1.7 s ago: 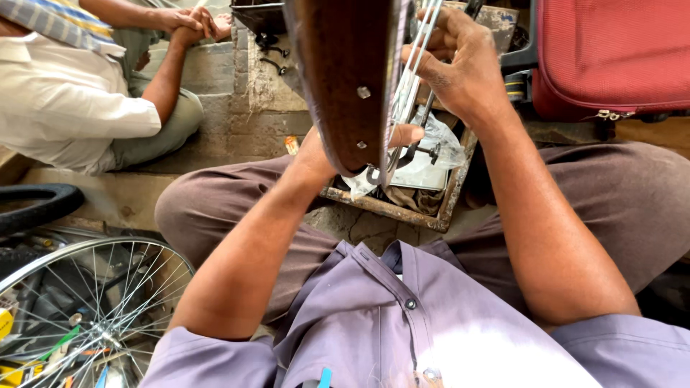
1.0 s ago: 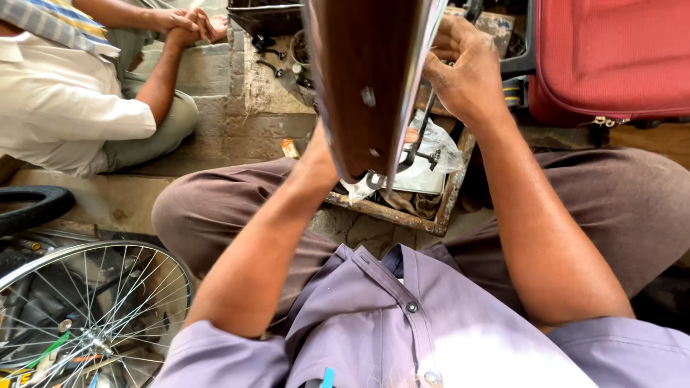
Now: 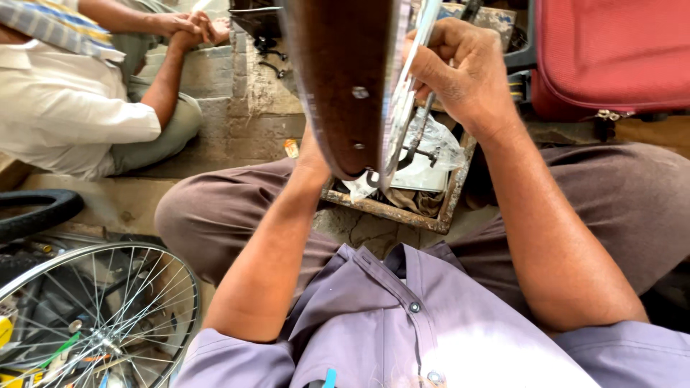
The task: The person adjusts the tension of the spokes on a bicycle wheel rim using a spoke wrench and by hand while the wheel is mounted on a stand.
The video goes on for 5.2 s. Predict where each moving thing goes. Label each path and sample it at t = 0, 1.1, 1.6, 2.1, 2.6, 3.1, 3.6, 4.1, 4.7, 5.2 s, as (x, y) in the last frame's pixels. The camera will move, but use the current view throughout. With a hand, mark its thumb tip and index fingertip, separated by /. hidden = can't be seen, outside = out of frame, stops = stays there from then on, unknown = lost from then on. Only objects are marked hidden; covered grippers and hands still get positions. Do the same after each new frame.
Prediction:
spoked bicycle wheel with rusty rim bed: (358, 81) (365, 80) (343, 60) (342, 64) (350, 69) (355, 73) (414, 65) (408, 69) (372, 76) (368, 76)
round metal spoke wrench: hidden hidden hidden (385, 158) (407, 120) (439, 67) hidden hidden (432, 72) (431, 83)
left hand: (348, 91)/(358, 78) (384, 142)/(406, 138) (367, 160)/(385, 136) (387, 103)/(403, 72) (398, 96)/(407, 71) (380, 97)/(392, 77) (386, 78)/(400, 67) (389, 89)/(399, 82) (389, 84)/(398, 80) (382, 92)/(394, 84)
right hand: (405, 47)/(410, 54) (444, 48)/(426, 51) (411, 100)/(413, 110) (387, 146)/(382, 141) (416, 111)/(406, 91) (446, 67)/(438, 45) (390, 117)/(381, 105) (403, 118)/(405, 105) (433, 67)/(434, 52) (430, 84)/(433, 71)

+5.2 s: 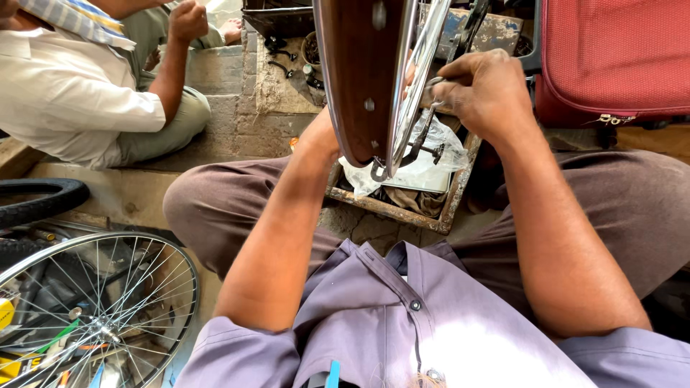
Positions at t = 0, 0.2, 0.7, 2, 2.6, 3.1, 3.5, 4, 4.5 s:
spoked bicycle wheel with rusty rim bed: (374, 78) (377, 76) (378, 76) (377, 72) (394, 79) (395, 79) (386, 77) (394, 78) (394, 78)
round metal spoke wrench: (437, 86) (420, 104) (408, 115) hidden hidden hidden hidden hidden (451, 71)
left hand: (388, 94)/(399, 86) (391, 113)/(394, 97) (389, 117)/(386, 90) (402, 102)/(405, 93) (408, 121)/(403, 83) (404, 110)/(404, 88) (391, 92)/(387, 68) (389, 81)/(393, 76) (342, 39)/(363, 44)
right hand: (435, 87)/(438, 74) (419, 101)/(419, 88) (409, 97)/(411, 98) (396, 103)/(389, 100) (393, 109)/(390, 118) (414, 107)/(417, 97) (412, 109)/(408, 102) (410, 115)/(412, 111) (446, 67)/(447, 54)

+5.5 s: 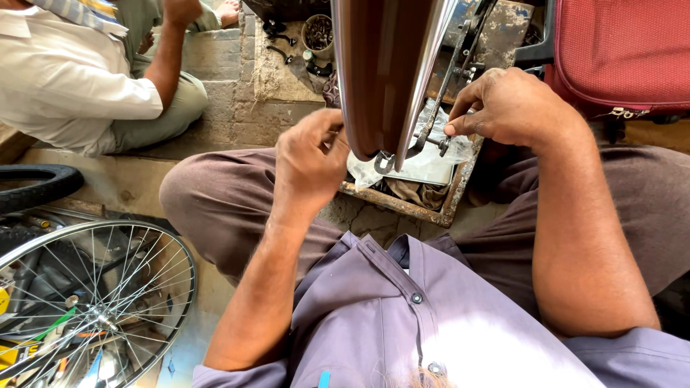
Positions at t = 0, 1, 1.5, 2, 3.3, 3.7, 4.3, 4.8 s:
spoked bicycle wheel with rusty rim bed: (388, 75) (390, 71) (463, 44) (538, 17) (570, 1) (563, 1) (566, 3) (559, 27)
left hand: (359, 121)/(354, 121) (366, 163)/(367, 147) (284, 156)/(279, 151) (309, 147)/(301, 152) (339, 127)/(379, 143) (332, 122)/(364, 158) (334, 127)/(374, 146) (373, 123)/(388, 132)
right hand: (448, 136)/(457, 118) (466, 52)/(463, 42) unknown

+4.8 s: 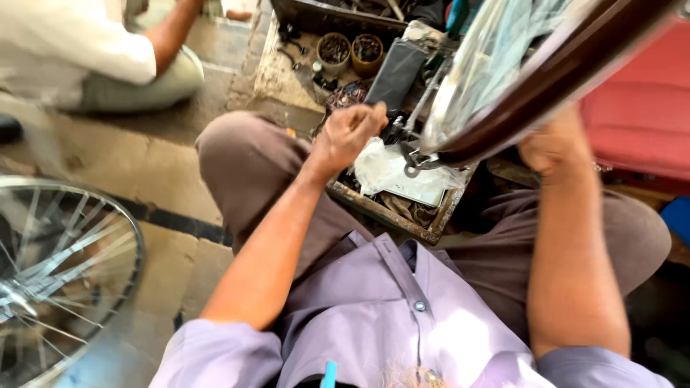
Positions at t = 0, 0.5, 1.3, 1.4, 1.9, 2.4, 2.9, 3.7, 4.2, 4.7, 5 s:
spoked bicycle wheel with rusty rim bed: (534, 75) (410, 68) (381, 55) (379, 54) (378, 58) (386, 63) (383, 65) (385, 67) (388, 66) (398, 62) (429, 52)
round metal spoke wrench: hidden (500, 84) (479, 83) (478, 83) (473, 94) (470, 136) (469, 120) (466, 121) (463, 118) (465, 99) (462, 97)
left hand: (377, 109)/(381, 124) (374, 117)/(379, 109) (368, 120)/(369, 117) (366, 120)/(367, 119) (364, 121)/(365, 120) (365, 114)/(367, 113) (367, 119)/(366, 115) (369, 119)/(368, 114) (373, 114)/(370, 117) (399, 141)/(400, 131) (420, 131)/(420, 119)
right hand: (518, 90)/(516, 92) (497, 67)/(493, 63) (474, 66)/(472, 60) (472, 66)/(470, 60) (464, 75)/(461, 75) (447, 117)/(445, 130) (452, 101)/(454, 114) (449, 101)/(451, 108) (451, 100)/(452, 102) (470, 87)/(464, 80) (465, 87)/(461, 77)

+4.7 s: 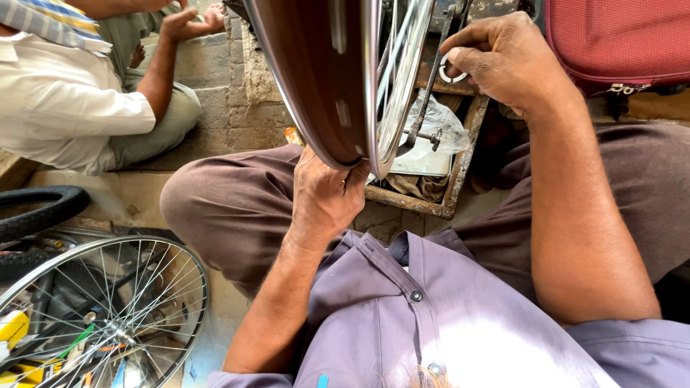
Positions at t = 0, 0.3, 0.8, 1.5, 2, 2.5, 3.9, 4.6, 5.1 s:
spoked bicycle wheel with rusty rim bed: (340, 78) (338, 76) (351, 75) (352, 81) (376, 81) (387, 85) (346, 80) (376, 81) (355, 86)
round metal spoke wrench: (453, 69) (448, 68) (428, 83) (400, 123) hidden hidden (441, 29) (443, 41) (440, 40)
left hand: (372, 158)/(370, 147) (362, 163)/(360, 148) (318, 143)/(325, 108) (386, 129)/(381, 111) (385, 120)/(380, 107) (378, 120)/(369, 100) (264, 48)/(257, 51) (365, 169)/(349, 142) (350, 166)/(343, 144)
right hand: (452, 54)/(445, 47) (446, 56)/(439, 45) (430, 82)/(421, 62) (400, 127)/(396, 114) (405, 113)/(401, 103) (402, 118)/(396, 109) (440, 43)/(438, 21) (439, 36)/(441, 17) (439, 36)/(442, 17)

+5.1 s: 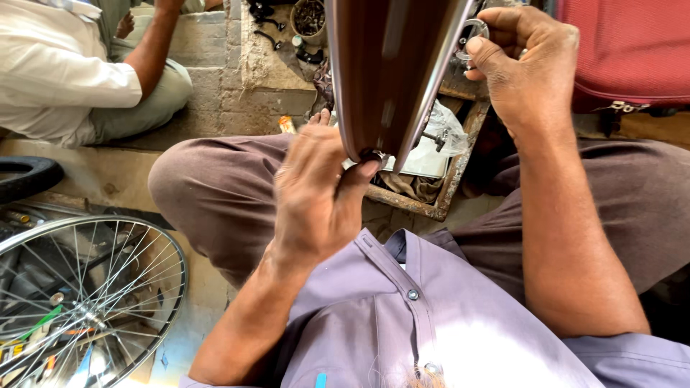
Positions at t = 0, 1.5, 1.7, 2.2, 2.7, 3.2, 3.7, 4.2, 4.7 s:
spoked bicycle wheel with rusty rim bed: (394, 75) (376, 77) (388, 79) (383, 75) (360, 76) (394, 77) (401, 75) (402, 76) (386, 76)
round metal spoke wrench: (471, 40) (433, 120) (463, 61) hidden hidden hidden hidden hidden (446, 58)
left hand: (377, 159)/(373, 135) (394, 117)/(387, 94) (390, 123)/(379, 81) (377, 130)/(376, 108) (383, 119)/(374, 93) (400, 108)/(378, 68) (399, 76)/(403, 57) (398, 112)/(396, 89) (382, 47)/(405, 41)
right hand: (471, 36)/(477, 17) (421, 113)/(410, 93) (451, 69)/(453, 51) (419, 105)/(416, 88) (410, 105)/(401, 91) (415, 91)/(409, 77) (420, 92)/(415, 82) (420, 111)/(414, 90) (447, 60)/(452, 35)

